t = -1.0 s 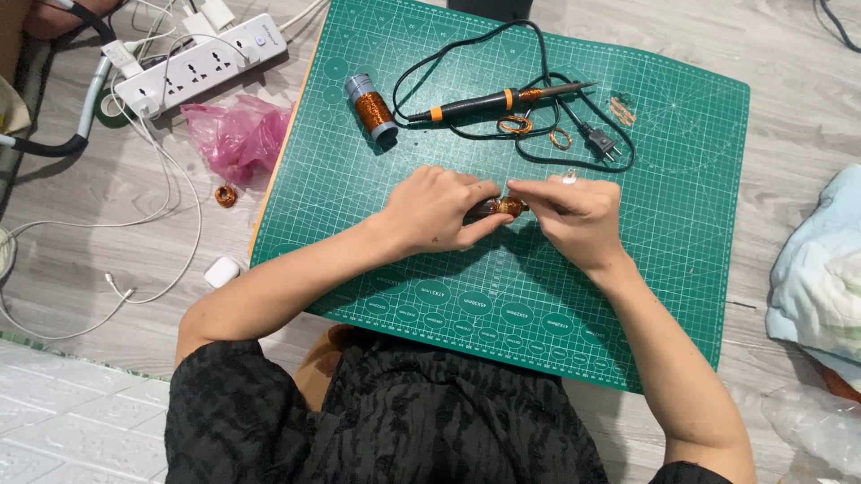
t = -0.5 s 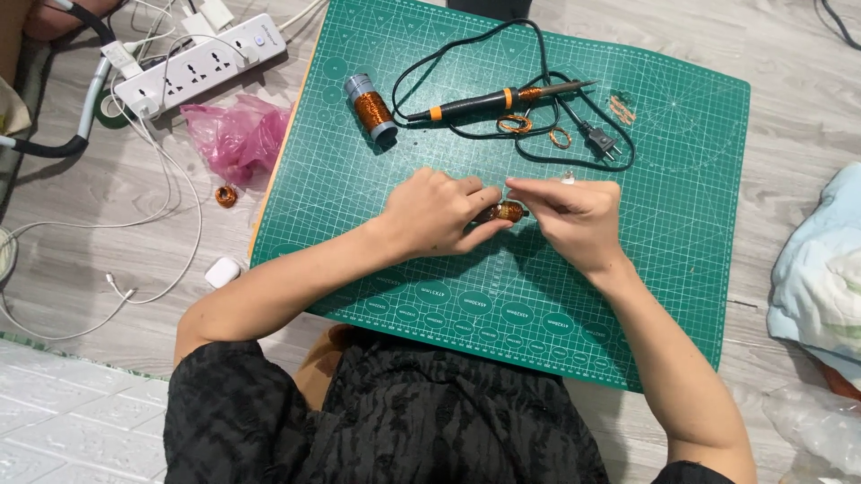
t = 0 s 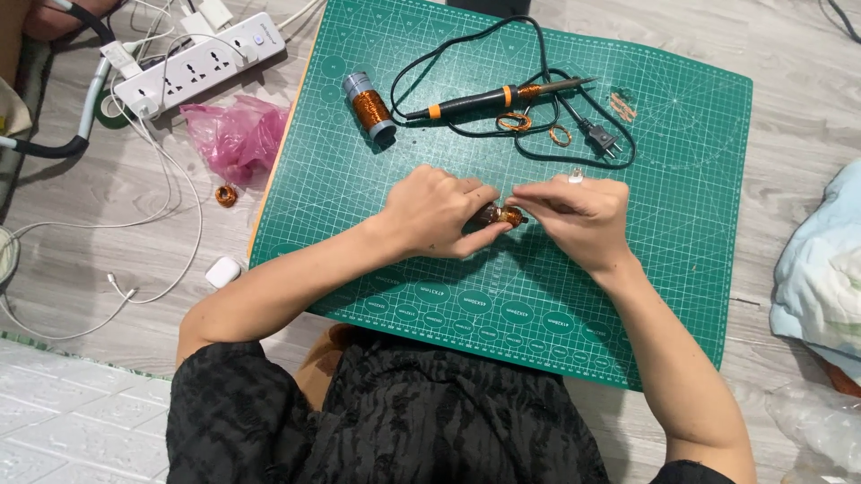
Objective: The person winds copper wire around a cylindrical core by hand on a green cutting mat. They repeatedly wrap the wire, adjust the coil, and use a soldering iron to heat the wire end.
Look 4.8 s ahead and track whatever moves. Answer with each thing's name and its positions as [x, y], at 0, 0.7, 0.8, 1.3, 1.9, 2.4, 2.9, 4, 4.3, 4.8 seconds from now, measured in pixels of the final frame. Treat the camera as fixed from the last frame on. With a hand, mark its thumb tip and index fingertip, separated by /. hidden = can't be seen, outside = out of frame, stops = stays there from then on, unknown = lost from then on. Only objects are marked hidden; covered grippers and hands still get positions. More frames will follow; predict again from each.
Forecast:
cylindrical motor core with copper winding: [487, 215] [485, 211] [486, 213] [485, 213] [478, 214] [478, 210] [490, 216] [494, 220] [488, 203] [502, 191]
small copper wire bundle: hidden hidden hidden hidden hidden hidden [560, 204] hidden hidden [537, 219]
left hand: [501, 225]/[488, 200] [501, 223]/[489, 199] [502, 225]/[491, 198] [501, 225]/[493, 197] [500, 224]/[490, 209] [501, 222]/[489, 206] [509, 221]/[499, 198] [502, 224]/[492, 209] [500, 207]/[494, 199] [524, 193]/[535, 193]
right hand: [515, 193]/[513, 192] [522, 186]/[524, 190] [521, 188]/[524, 192] [520, 192]/[524, 193] [510, 200]/[512, 206] [510, 198]/[516, 206] [523, 198]/[526, 196] [513, 206]/[512, 208] [523, 187]/[523, 187] [568, 170]/[567, 169]

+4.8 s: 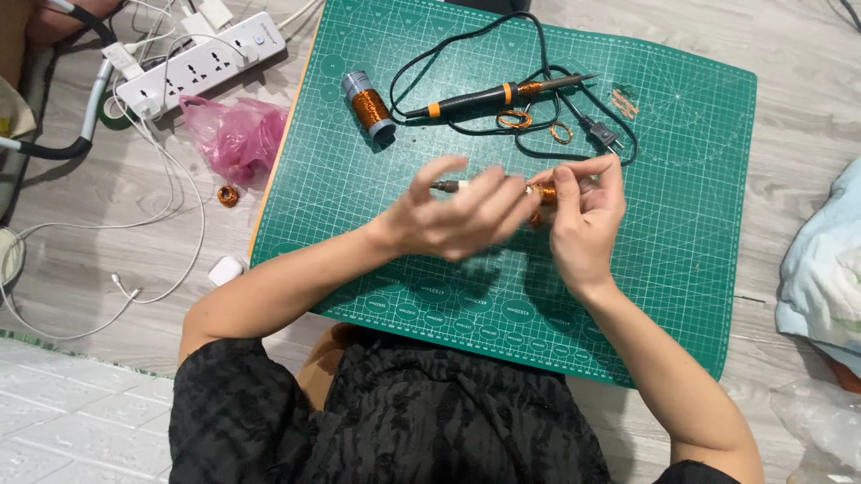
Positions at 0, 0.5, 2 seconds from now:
cylindrical motor core with copper winding: [500, 190] [511, 179] [492, 166]
left hand: [522, 192]/[533, 191] [521, 194]/[527, 152] [499, 180]/[492, 138]
right hand: [567, 168]/[567, 167] [579, 160]/[578, 160] [543, 172]/[542, 167]

